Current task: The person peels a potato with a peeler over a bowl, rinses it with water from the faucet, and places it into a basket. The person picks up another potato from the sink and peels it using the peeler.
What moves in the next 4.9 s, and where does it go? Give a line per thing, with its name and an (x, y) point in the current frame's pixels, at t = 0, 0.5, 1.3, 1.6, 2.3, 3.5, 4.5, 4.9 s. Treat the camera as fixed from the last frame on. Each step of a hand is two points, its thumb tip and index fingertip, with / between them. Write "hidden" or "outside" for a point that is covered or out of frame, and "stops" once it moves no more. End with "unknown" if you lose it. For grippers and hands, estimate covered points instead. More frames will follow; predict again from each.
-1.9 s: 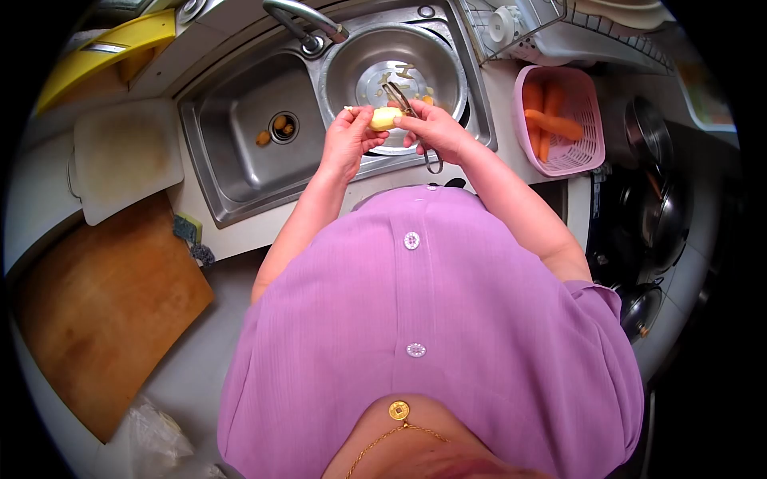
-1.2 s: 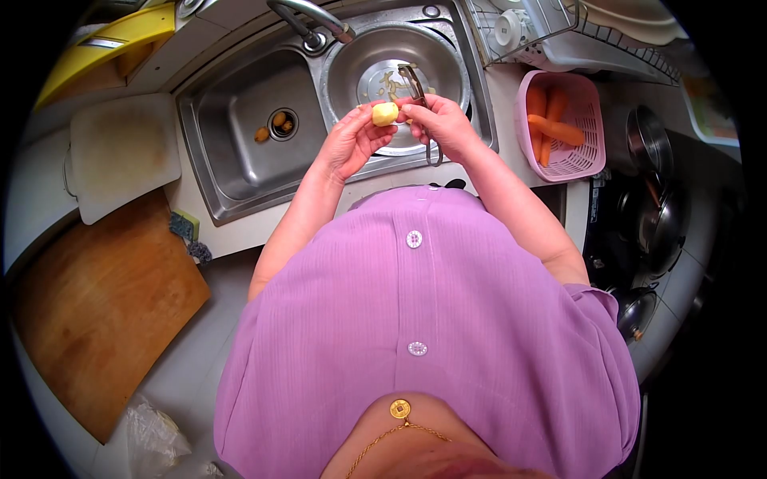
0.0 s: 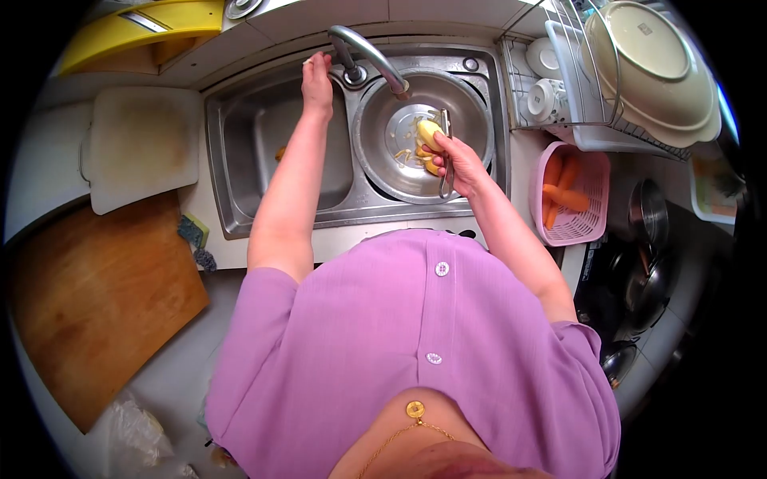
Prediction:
small peeled potato: (429, 133) (402, 121) hidden hidden (416, 112) (396, 116) stops
metal peeler: (447, 150) (422, 137) (414, 105) (389, 100) (428, 109) (427, 122) stops
left hand: (314, 56)/(320, 52) (326, 42)/(345, 43) (418, 126)/(420, 123) (420, 113)/(420, 109) (400, 93)/(421, 93) (405, 128)/(403, 107) (401, 127)/(403, 106) (397, 125)/(401, 105)
right hand: (437, 133)/(430, 138) (407, 120)/(405, 126) (401, 111)/(401, 116) (401, 117)/(400, 104) (416, 115)/(419, 105) (410, 115)/(411, 118) (405, 114)/(404, 111) (403, 115)/(402, 111)

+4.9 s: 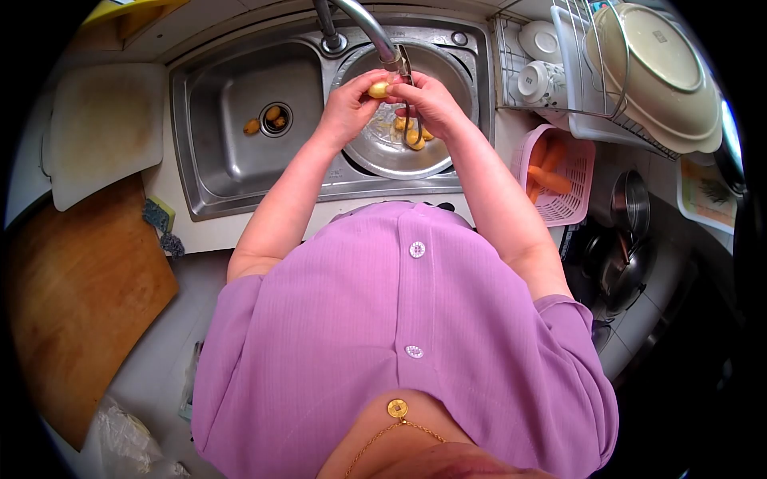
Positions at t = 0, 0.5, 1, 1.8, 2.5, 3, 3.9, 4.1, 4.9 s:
left hand: (381, 97)/(386, 75) (373, 85)/(381, 84) (365, 74)/(382, 83) (362, 70)/(374, 75) (380, 95)/(381, 73) (379, 96)/(381, 72) (394, 105)/(379, 77) (397, 101)/(383, 79) (362, 77)/(361, 69)
right hand: (389, 86)/(388, 82) (406, 86)/(398, 80) (389, 94)/(387, 91) (388, 89)/(387, 87) (388, 85)/(393, 83) (390, 86)/(391, 84) (398, 77)/(390, 91) (397, 81)/(389, 92) (395, 71)/(383, 74)

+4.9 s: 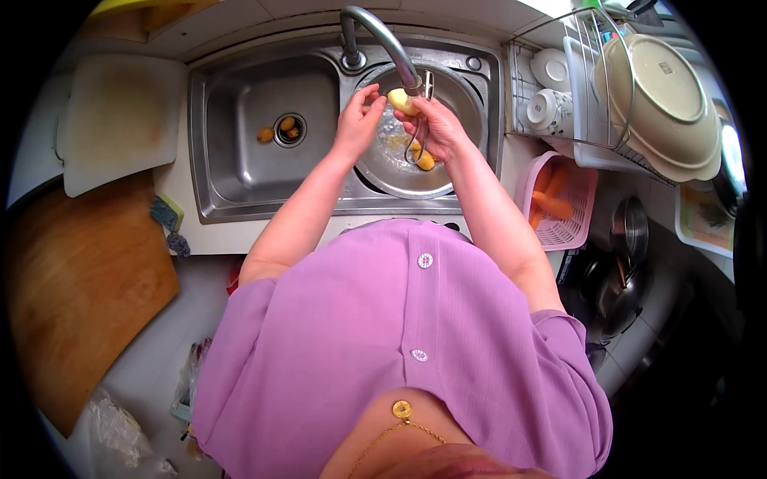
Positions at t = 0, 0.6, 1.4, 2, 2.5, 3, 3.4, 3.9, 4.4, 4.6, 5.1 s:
small peeled potato: (401, 102) (420, 104) (428, 122) (419, 144) (544, 189) (566, 198) stops
metal peeler: (425, 114) (441, 107) (451, 134) (436, 148) (561, 202) (516, 200) (490, 188) (464, 165) (428, 170) (418, 171) (432, 157)
larger yellow potato: (423, 159) (423, 159) (423, 159) (423, 159) (423, 159) (429, 162) (408, 162) (411, 161) (407, 159) (410, 167) (413, 168)
left hand: (381, 98)/(380, 89) (351, 71)/(348, 70) (339, 22)/(339, 23) (373, 130)/(373, 123) (381, 149)/(380, 141) (430, 167)/(432, 166) (404, 169)/(413, 154) (410, 144)/(427, 151) (395, 136)/(425, 153) (402, 144)/(428, 160) (405, 145)/(425, 166)
right hand: (413, 94)/(401, 97) (416, 102)/(421, 93) (429, 130)/(433, 117) (434, 157)/(441, 146) (544, 198)/(557, 191) (516, 214)/(520, 203) (493, 203)/(494, 188) (469, 181)/(469, 156) (440, 189)/(438, 161) (438, 194)/(430, 166) (441, 179)/(440, 151)

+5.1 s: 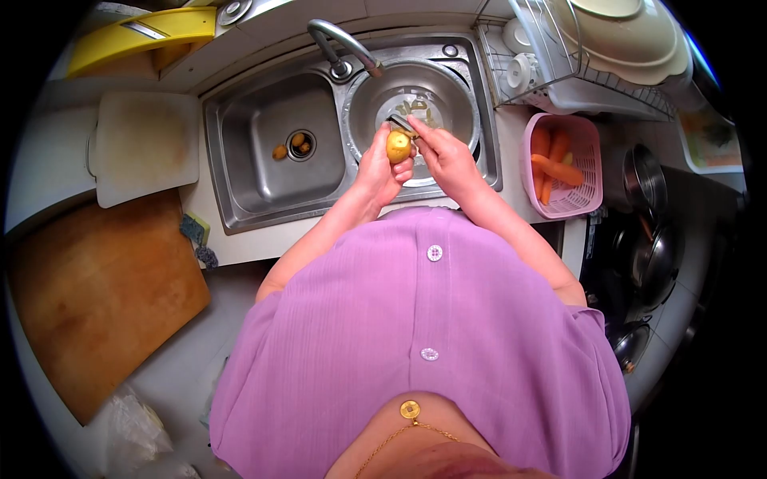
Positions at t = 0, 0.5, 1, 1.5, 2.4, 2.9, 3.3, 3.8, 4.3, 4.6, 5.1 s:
metal peeler: (405, 126) (416, 121) (421, 133) (404, 128) (422, 130) (408, 121) (420, 121) (411, 123) (403, 133) (404, 130) (423, 124)
right hand: (420, 146)/(410, 118) (426, 139)/(418, 111) (431, 146)/(422, 122) (425, 150)/(410, 121) (435, 146)/(425, 122) (431, 144)/(417, 117) (434, 141)/(427, 113) (432, 148)/(417, 122) (423, 157)/(407, 128) (425, 151)/(412, 123) (435, 142)/(429, 113)

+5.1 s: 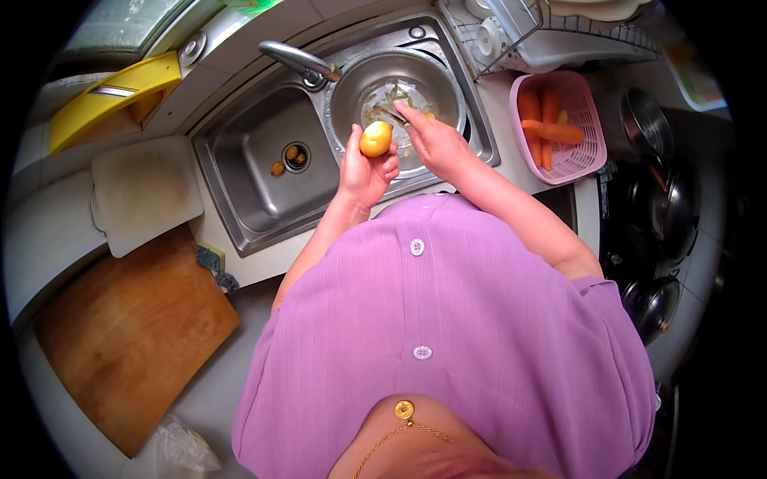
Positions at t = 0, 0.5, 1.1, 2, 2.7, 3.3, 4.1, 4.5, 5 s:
metal peeler: (394, 116) (389, 122) (378, 132) (406, 124) (390, 118) (389, 137) (392, 131) (403, 128) (402, 124)
larger yellow potato: (375, 139) (378, 141) (377, 144) (380, 143) (381, 148) (385, 152) (383, 152) (386, 154) (376, 147)
left hand: (352, 124)/(388, 132) (358, 127)/(385, 140) (359, 127)/(386, 136) (363, 126)/(394, 139) (369, 127)/(393, 142) (406, 160)/(398, 142) (402, 156)/(395, 144) (406, 165)/(402, 146) (396, 150)/(374, 135)
right hand: (411, 132)/(398, 103) (413, 140)/(393, 113) (407, 150)/(380, 126) (421, 139)/(404, 115) (423, 137)/(397, 111) (417, 152)/(392, 126) (417, 147)/(399, 117) (423, 145)/(403, 118) (420, 139)/(408, 110)

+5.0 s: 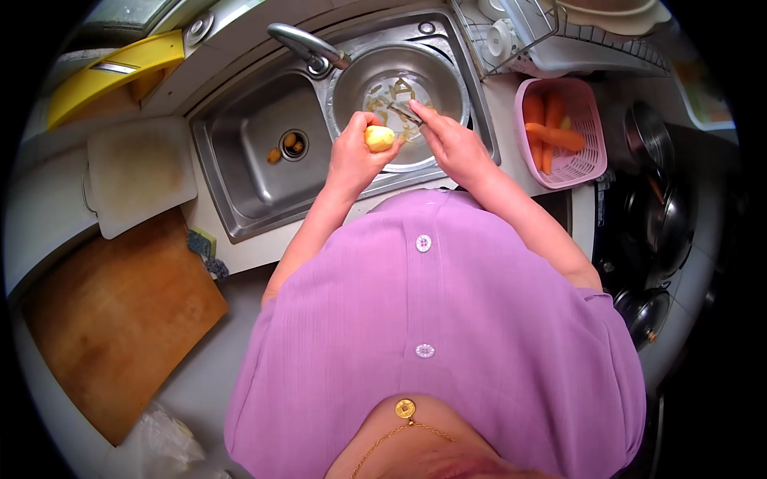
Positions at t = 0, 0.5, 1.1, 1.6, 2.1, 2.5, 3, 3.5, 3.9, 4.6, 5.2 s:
metal peeler: (407, 116) (408, 112) (391, 123) (411, 112) (416, 115) (393, 123) (379, 115) (363, 132) (396, 117) (389, 114) (384, 118)
larger yellow potato: (379, 138) (382, 137) (385, 137) (386, 137) (386, 133) (366, 128) (357, 130) (369, 137) (380, 143) stops
left hand: (399, 143)/(378, 126) (400, 144)/(383, 126) (403, 146)/(391, 131) (401, 147)/(384, 129) (398, 146)/(382, 118) (345, 114)/(373, 105) (330, 108)/(369, 118) (348, 115)/(376, 127) (361, 117)/(390, 133) (357, 120)/(387, 132) (364, 121)/(391, 135)
right hand: (425, 132)/(414, 103) (417, 132)/(409, 110) (414, 140)/(397, 116) (424, 126)/(416, 100) (405, 122)/(402, 115) (398, 141)/(394, 137) (402, 129)/(384, 100) (404, 142)/(366, 127) (416, 129)/(402, 107) (419, 132)/(393, 109) (416, 136)/(388, 112)

